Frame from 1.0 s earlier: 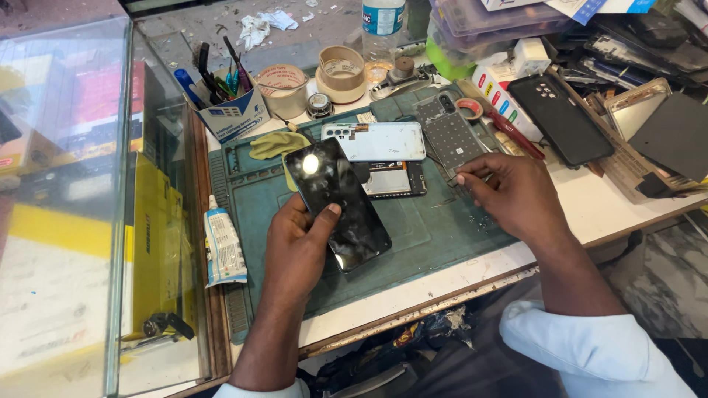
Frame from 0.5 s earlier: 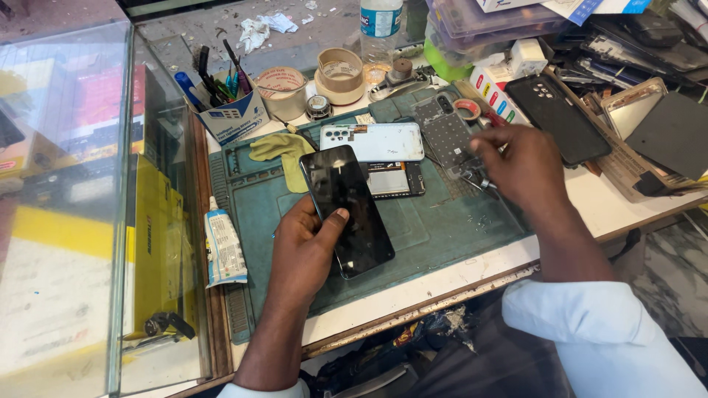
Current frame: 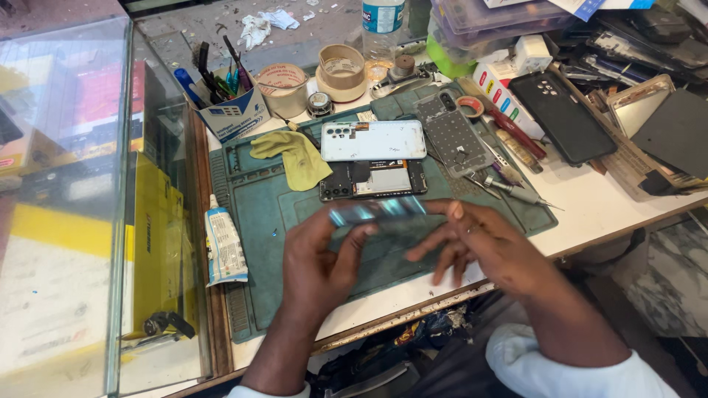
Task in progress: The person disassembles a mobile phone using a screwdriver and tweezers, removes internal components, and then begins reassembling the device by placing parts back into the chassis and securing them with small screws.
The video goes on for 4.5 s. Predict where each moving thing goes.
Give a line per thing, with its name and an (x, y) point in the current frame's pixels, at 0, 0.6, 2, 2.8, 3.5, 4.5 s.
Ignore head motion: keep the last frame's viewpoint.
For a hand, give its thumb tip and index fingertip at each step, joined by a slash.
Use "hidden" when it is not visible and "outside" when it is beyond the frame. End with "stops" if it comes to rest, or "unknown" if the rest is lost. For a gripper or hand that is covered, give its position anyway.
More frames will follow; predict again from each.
black smartphone with blue frame and exposed back: (377, 211) (411, 227) (376, 225) (392, 221) (402, 223) (412, 240)
left hand: (370, 228)/(373, 209) (372, 221)/(355, 174) (360, 217)/(385, 189) (370, 217)/(344, 175) (365, 212)/(352, 173) (384, 265)/(369, 252)
right hand: (454, 210)/(417, 207) (428, 229)/(445, 179) (379, 304)/(383, 222) (425, 242)/(416, 194) (432, 236)/(419, 189) (461, 248)/(432, 219)

